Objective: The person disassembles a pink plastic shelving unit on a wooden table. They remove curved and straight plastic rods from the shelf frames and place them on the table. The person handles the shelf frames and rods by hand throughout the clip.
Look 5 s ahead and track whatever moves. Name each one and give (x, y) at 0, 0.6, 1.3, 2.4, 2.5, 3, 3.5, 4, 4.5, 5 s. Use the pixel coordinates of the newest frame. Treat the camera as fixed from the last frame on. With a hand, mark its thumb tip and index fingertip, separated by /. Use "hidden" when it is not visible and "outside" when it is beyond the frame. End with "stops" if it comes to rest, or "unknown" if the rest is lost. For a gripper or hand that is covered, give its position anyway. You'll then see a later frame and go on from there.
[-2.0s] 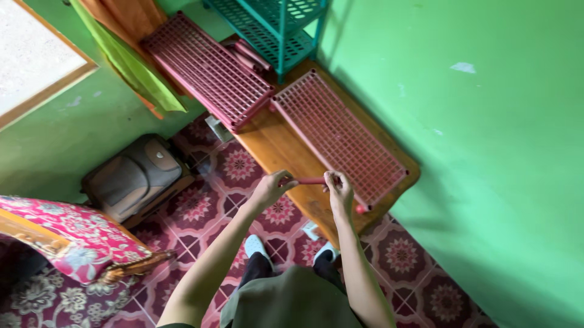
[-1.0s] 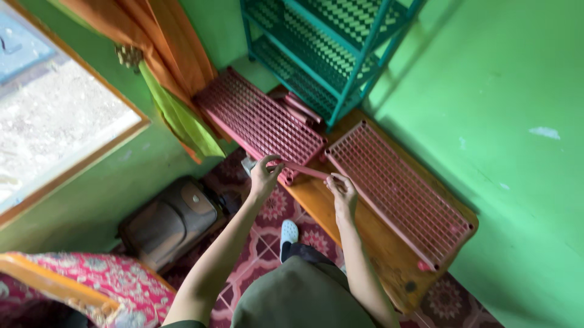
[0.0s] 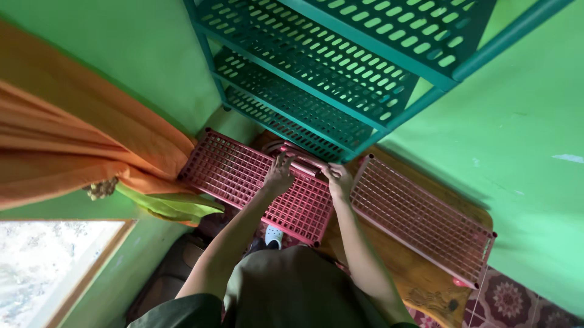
straight pink plastic rod: (308, 159) (306, 160) (291, 162) stops
pink plastic grid shelf with feet: (422, 220) (422, 220) (422, 220) (423, 226) (426, 227) (426, 230) (431, 225) (431, 221) (425, 214) (427, 202)
short pink plastic shelf foot: hidden hidden hidden hidden hidden hidden (363, 213) (360, 211) (356, 208) (349, 205)
left hand: (293, 173)/(294, 155) (289, 166)/(289, 149) (327, 217)/(323, 217) (379, 217)/(378, 214) (385, 217)/(387, 215) (393, 209)/(391, 209) (403, 200)/(402, 199) (403, 190)/(398, 192) (370, 222)/(365, 218) (353, 226)/(352, 214)
right hand: (323, 165)/(328, 161) (321, 164)/(329, 160) (355, 233)/(354, 234) (443, 261)/(432, 257) (448, 262)/(440, 258) (460, 253)/(454, 250) (470, 234)/(461, 234) (471, 225)/(462, 226) (469, 222)/(459, 223) (395, 224)/(391, 225)

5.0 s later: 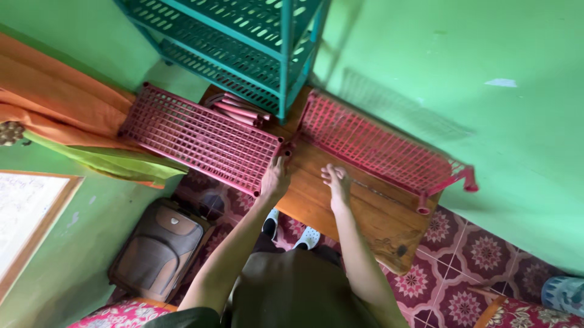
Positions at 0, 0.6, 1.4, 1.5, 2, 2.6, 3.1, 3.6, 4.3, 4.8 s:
pink plastic grid shelf with feet: (376, 148) (368, 137) (368, 137) (368, 137) (368, 137) (376, 145) (393, 162) (398, 163) (393, 161) (392, 165)
short pink plastic shelf foot: hidden hidden (270, 116) (272, 118) (273, 117) (275, 130) stops
short pink plastic shelf foot: (288, 149) (297, 121) (297, 121) (297, 121) (297, 121) (304, 133) (327, 151) (330, 153) (327, 150) (315, 138)
left hand: (288, 168)/(285, 156) (278, 156)/(283, 147) (275, 119)/(276, 114) (274, 122)/(276, 117) (278, 120)/(277, 120) (301, 136)/(301, 118) (328, 154)/(328, 146) (329, 156)/(329, 150) (331, 146)/(325, 146) (322, 142)/(315, 134)
right hand: (330, 164)/(328, 167) (296, 154)/(298, 147) (287, 128)/(286, 120) (286, 126)/(286, 119) (303, 133)/(305, 126) (328, 150)/(330, 149) (344, 167)/(350, 161) (335, 158)/(332, 154) (331, 157)/(338, 138) (326, 157)/(332, 142)

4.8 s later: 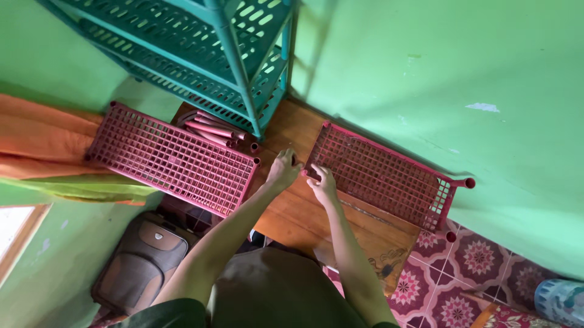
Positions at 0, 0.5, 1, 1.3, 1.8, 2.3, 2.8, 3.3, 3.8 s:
pink plastic grid shelf with feet: (380, 178) (380, 177) (380, 177) (380, 177) (380, 177) (380, 177) (380, 177) (380, 177) (354, 174)
short pink plastic shelf foot: (294, 160) (277, 167) (261, 157) (262, 153) (261, 162) stops
left hand: (301, 165)/(293, 157) (275, 174)/(270, 158) (252, 168)/(250, 149) (255, 170)/(257, 150) (263, 171)/(261, 168) (335, 240)/(329, 237) (396, 254)/(396, 248) (423, 240)/(429, 234) (417, 247)/(423, 227)
right hand: (307, 178)/(313, 163) (287, 166)/(289, 160) (260, 158)/(259, 150) (261, 158)/(259, 142) (282, 170)/(288, 177) (346, 241)/(349, 241) (415, 267)/(419, 262) (466, 251)/(490, 249) (438, 240)/(443, 233)

